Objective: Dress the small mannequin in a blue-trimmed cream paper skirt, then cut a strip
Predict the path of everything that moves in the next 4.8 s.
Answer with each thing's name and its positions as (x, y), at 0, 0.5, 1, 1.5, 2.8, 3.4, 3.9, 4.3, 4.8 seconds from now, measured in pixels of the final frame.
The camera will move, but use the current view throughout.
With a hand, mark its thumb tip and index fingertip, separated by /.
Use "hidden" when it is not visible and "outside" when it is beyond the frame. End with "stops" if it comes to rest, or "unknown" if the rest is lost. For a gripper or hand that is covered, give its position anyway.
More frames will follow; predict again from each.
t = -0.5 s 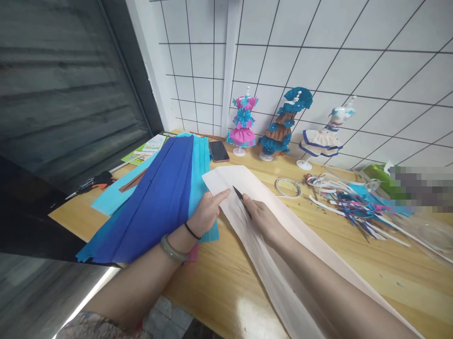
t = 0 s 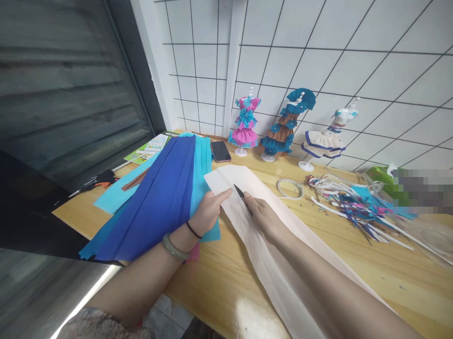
large cream crepe paper sheet: (290, 243) (290, 241) (287, 240) (287, 240) (278, 237) (276, 238) (275, 236) stops
yellow and black thread snips: (243, 197) (241, 196) (238, 194) (238, 193) (234, 188) (233, 186) (232, 183) stops
right hand: (242, 192)/(239, 211) (241, 192)/(243, 212) (239, 190)/(242, 209) (238, 189)/(236, 208) (236, 184)/(235, 203) (235, 182)/(235, 201) (234, 180)/(235, 199) stops

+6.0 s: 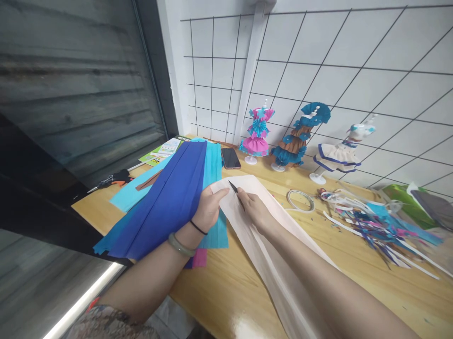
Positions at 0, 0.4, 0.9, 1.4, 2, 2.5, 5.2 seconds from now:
yellow and black thread snips: (237, 193) (236, 193) (236, 191) (235, 190) (234, 187) (234, 186) (424, 316)
right hand: (237, 187)/(236, 205) (237, 188)/(236, 205) (237, 185)/(237, 203) (236, 187)/(235, 204) (236, 184)/(230, 197) (236, 183)/(230, 198) (411, 316)/(395, 310)

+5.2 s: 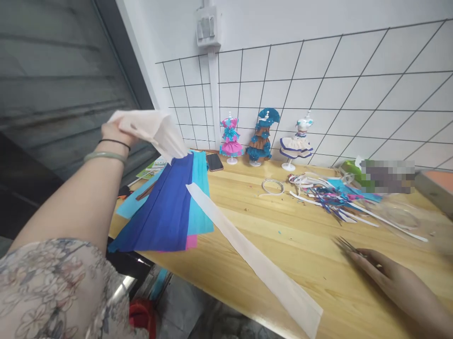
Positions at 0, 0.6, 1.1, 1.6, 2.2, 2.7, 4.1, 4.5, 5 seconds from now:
large cream crepe paper sheet: hidden (167, 179) (169, 191) (160, 194) stops
cream crepe paper strip: (251, 254) (251, 254) (251, 254) (246, 251) (242, 238) (253, 232) (264, 228) (264, 229) (259, 224)
yellow and black thread snips: (357, 252) (366, 252) (375, 255) stops
right hand: (351, 255)/(347, 257) (365, 261)/(366, 260) (332, 266)/(325, 253) (305, 285)/(305, 295) (313, 286)/(313, 295) (331, 269)/(331, 258) (325, 269)/(324, 265) (334, 279)/(331, 279) (332, 278)/(325, 269)

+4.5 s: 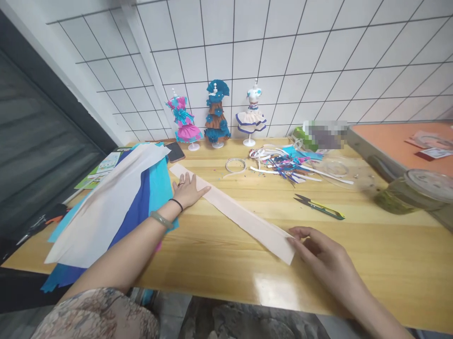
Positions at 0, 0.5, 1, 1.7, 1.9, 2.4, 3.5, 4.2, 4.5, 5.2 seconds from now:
cream crepe paper strip: (232, 210) (227, 206) (228, 205) (226, 205) (225, 204) (224, 204) (223, 203) (223, 203) (227, 199) (230, 200)
yellow and black thread snips: (320, 207) (320, 207) (315, 206) (314, 231) (304, 233) (305, 238) (299, 240) (296, 242) stops
left hand: (210, 187)/(195, 175) (240, 212)/(238, 197) (276, 264)/(272, 237) (273, 233)/(272, 223) (273, 234)/(272, 223) (274, 234)/(268, 233) stops
right hand: (290, 239)/(288, 239) (289, 238)/(284, 231) (320, 216)/(315, 207) (308, 227)/(302, 240) (287, 239)/(293, 244) (289, 239)/(290, 246) (304, 243)/(301, 256) (300, 244)/(306, 263) (300, 245)/(304, 262) (298, 245)/(296, 257)

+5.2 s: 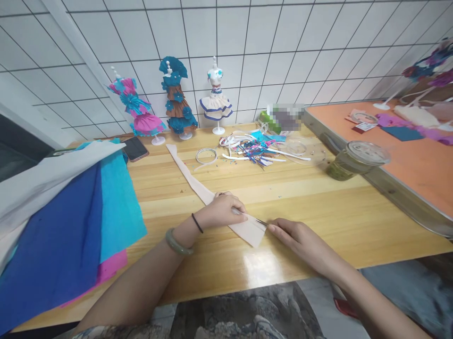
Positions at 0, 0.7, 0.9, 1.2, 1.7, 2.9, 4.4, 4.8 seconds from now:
yellow and black thread snips: (265, 224) (265, 223) (264, 224) (261, 222) (259, 220) (257, 221) (253, 222) (263, 220)
left hand: (246, 219)/(245, 219) (246, 219)/(244, 219) (247, 220)/(245, 219) (247, 221)/(244, 220) (247, 221)/(244, 220) (247, 221)/(244, 221) (245, 222)/(249, 204) (245, 222)/(249, 204)
right hand: (269, 226)/(269, 238) (269, 226)/(272, 240) (268, 227)/(270, 240) (265, 223)/(270, 238) (263, 222)/(270, 236) (261, 224)/(266, 237) (257, 221)/(266, 236) (267, 221)/(273, 236)

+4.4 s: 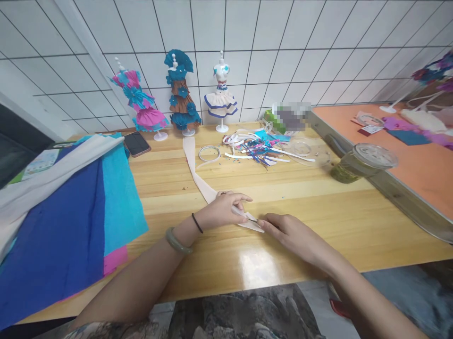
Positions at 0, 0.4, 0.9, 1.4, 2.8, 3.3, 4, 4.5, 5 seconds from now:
yellow and black thread snips: (256, 222) (266, 220) (254, 217) (254, 217) (253, 217) (253, 217) (255, 215) (297, 198) (314, 207)
left hand: (248, 221)/(252, 203) (248, 222)/(252, 203) (248, 221)/(252, 201) (248, 220)/(253, 201) (247, 220)/(253, 201) (247, 219)/(253, 201) (247, 220)/(253, 201) (246, 218)/(252, 200) (254, 218)/(261, 206)
right hand: (260, 221)/(268, 236) (271, 221)/(276, 236) (257, 218)/(265, 233) (257, 218)/(263, 232) (256, 219)/(264, 234) (256, 218)/(264, 233) (258, 217)/(264, 231) (294, 204)/(296, 199) (261, 226)/(261, 206)

